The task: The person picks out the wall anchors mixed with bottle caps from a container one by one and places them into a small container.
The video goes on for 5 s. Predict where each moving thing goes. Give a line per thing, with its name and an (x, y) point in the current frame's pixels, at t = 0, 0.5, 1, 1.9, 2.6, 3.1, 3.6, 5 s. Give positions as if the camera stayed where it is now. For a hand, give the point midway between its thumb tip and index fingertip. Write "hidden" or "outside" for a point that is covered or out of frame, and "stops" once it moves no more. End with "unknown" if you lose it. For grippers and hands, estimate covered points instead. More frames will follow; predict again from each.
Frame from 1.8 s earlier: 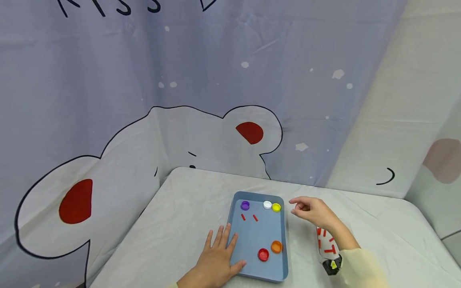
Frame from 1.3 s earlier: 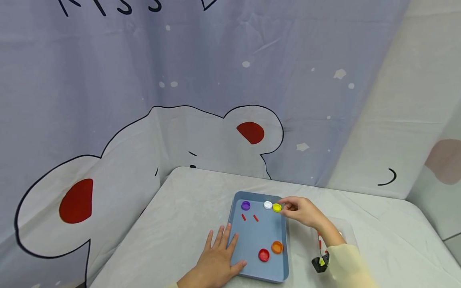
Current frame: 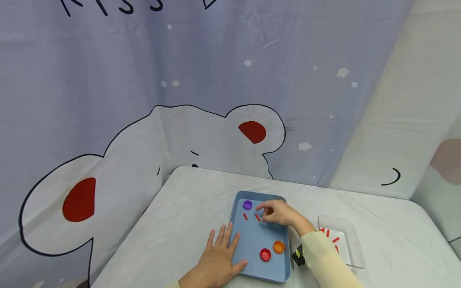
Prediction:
small red wall anchor: (257, 218) (257, 218) (257, 218) (258, 218) (259, 218) (268, 213) (281, 211) (324, 216)
right hand: (257, 213) (254, 216) (254, 217) (255, 218) (258, 217) (266, 213) (278, 212) (318, 215)

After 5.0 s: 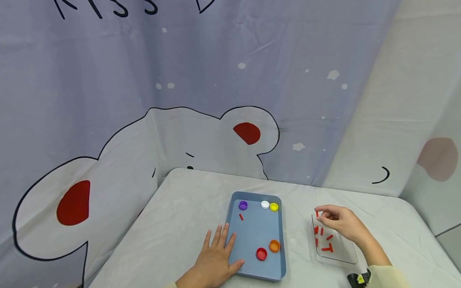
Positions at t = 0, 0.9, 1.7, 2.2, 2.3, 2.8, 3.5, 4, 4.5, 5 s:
small red wall anchor: (318, 214) (333, 217) hidden hidden hidden hidden hidden hidden hidden hidden
right hand: (312, 213) (328, 217) (320, 211) (302, 206) (299, 205) (284, 206) (260, 208) (247, 211) (241, 214) (238, 216)

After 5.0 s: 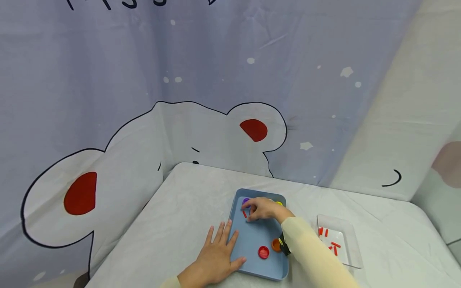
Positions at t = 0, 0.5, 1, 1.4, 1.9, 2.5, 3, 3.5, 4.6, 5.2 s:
small red wall anchor: (244, 214) (244, 214) (244, 214) (245, 215) (245, 216) (244, 210) (252, 206) (268, 203) (308, 206) (329, 212)
right hand: (242, 213) (241, 215) (241, 215) (242, 216) (243, 216) (242, 211) (249, 207) (265, 205) (304, 207) (324, 212)

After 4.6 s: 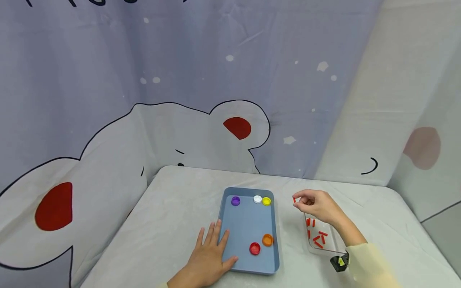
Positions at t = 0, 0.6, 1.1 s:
small red wall anchor: (294, 200) (314, 204) hidden
right hand: (291, 201) (309, 204) unknown

